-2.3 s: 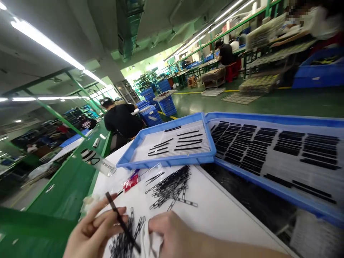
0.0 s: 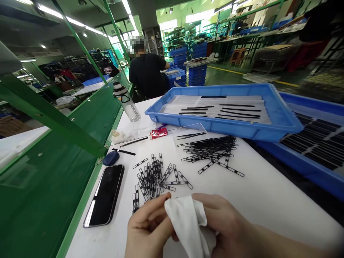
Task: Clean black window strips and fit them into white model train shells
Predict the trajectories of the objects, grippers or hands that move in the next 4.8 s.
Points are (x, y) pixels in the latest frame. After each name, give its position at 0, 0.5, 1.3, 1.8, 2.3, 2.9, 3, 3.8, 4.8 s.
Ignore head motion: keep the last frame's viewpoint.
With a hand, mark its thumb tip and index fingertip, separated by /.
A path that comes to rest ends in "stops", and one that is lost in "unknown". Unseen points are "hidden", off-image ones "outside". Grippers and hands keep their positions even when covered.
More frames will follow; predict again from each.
long black window strip: hidden (196, 232) (191, 231) (189, 229) (188, 228) (186, 223) (185, 220) (198, 233) (194, 225)
white cleaning cloth: (189, 224) (203, 213) (205, 189) (204, 189) (204, 196) (205, 199) (204, 200) (198, 209) (200, 220)
left hand: (176, 210)/(168, 197) (186, 219)/(177, 200) (179, 207)/(171, 193) (177, 204)/(172, 192) (180, 206)/(174, 197) (176, 204)/(170, 190) (176, 204)/(167, 185) (183, 210)/(179, 195) (176, 203)/(174, 196)
right hand: (190, 241)/(184, 242) (198, 215)/(194, 227) (192, 183)/(184, 193) (195, 182)/(216, 207) (194, 188)/(209, 211) (193, 183)/(191, 205) (193, 191)/(200, 213) (189, 216)/(189, 229) (201, 227)/(190, 232)

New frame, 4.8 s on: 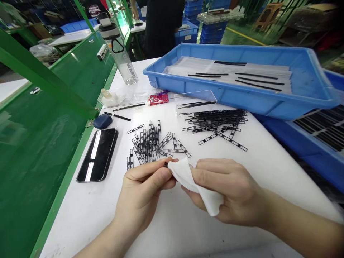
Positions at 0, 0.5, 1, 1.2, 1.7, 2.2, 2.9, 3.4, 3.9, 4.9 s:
long black window strip: (191, 188) (186, 181) (181, 175) (176, 172) (166, 167) (154, 163) (144, 154) (115, 154) (145, 209) (133, 213)
white cleaning cloth: (196, 184) (193, 182) (192, 181) (191, 181) (192, 182) (195, 183) (209, 175) (217, 160) (209, 153) (204, 162)
left hand: (173, 167)/(170, 160) (167, 161)/(165, 156) (155, 153)/(155, 149) (151, 152)/(152, 148) (135, 144)/(137, 141) (118, 140)/(121, 136) (96, 140)/(101, 135) (45, 134)/(56, 136) (110, 160)/(124, 153) (112, 150)/(130, 144)
right hand: (196, 190)/(185, 194) (198, 191)/(183, 189) (197, 188)/(188, 190) (196, 188)/(187, 189) (194, 186)/(187, 190) (192, 183)/(193, 190) (201, 173)/(205, 185) (200, 161)/(206, 166) (195, 157)/(196, 158) (192, 166)/(202, 174)

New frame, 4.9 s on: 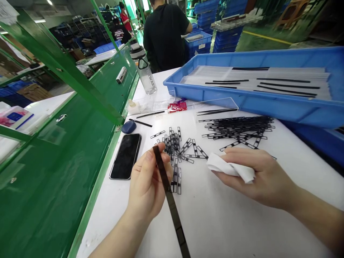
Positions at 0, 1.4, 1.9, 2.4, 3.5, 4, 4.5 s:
long black window strip: (172, 204) (190, 213) (201, 218) (210, 212) (205, 210) (204, 187) (177, 132)
white cleaning cloth: (230, 167) (252, 174) (230, 201) (249, 191) (250, 150) (233, 140) (230, 139)
left hand: (154, 150)/(163, 147) (192, 168)/(200, 169) (214, 181)/(227, 210) (212, 184)/(210, 173) (210, 183)/(211, 172) (175, 158)/(168, 146) (154, 144)/(154, 136)
right hand: (216, 170)/(228, 179) (233, 171)/(233, 178) (231, 191)/(225, 194) (242, 185)/(238, 188) (242, 147)/(244, 154) (285, 117)/(262, 124) (244, 130)/(236, 148)

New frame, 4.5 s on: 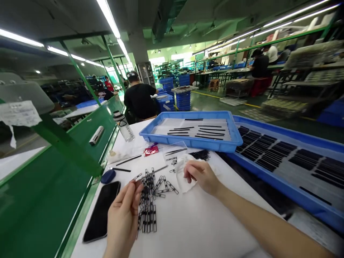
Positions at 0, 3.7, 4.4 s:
long black window strip: (149, 173) (152, 181) hidden
left hand: (132, 187)/(132, 180) (146, 192)/(147, 195) (129, 207)/(138, 197)
right hand: (182, 166)/(185, 177) (184, 161)/(184, 165) (177, 193)/(174, 188)

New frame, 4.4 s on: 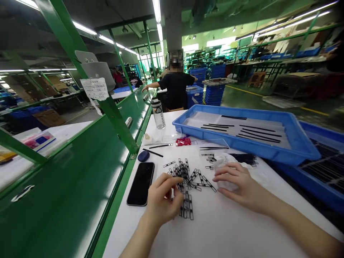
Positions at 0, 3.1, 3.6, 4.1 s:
white model train shell: (128, 123) hidden (170, 243) (258, 254)
right hand: (219, 189)/(214, 184) (221, 182)/(221, 183) (255, 231)/(231, 233) (310, 254)/(265, 248)

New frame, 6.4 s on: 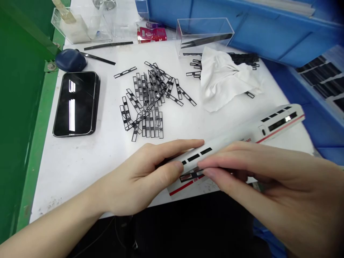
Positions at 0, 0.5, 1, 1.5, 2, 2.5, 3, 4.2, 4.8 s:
white model train shell: (235, 147) (230, 146) (236, 152) (231, 151) (240, 153) (246, 144) (242, 144) (240, 136) (238, 135)
short black window insert: (193, 174) (200, 166) (204, 170) (204, 162) (199, 166) (196, 158) (191, 157) (195, 168) (194, 158)
left hand: (186, 162)/(205, 144) (196, 173)/(212, 152) (197, 174)/(207, 150) (194, 168)/(208, 144) (188, 170)/(207, 144) (183, 171)/(207, 141) (180, 168)/(206, 141) (187, 181)/(203, 136) (185, 164)/(196, 132)
right hand: (206, 172)/(200, 171) (199, 161)/(193, 145) (206, 158)/(191, 151) (207, 162)/(188, 155) (202, 157)/(189, 152) (215, 167)/(198, 167) (205, 165)/(198, 170) (208, 166)/(204, 168) (210, 162)/(202, 160)

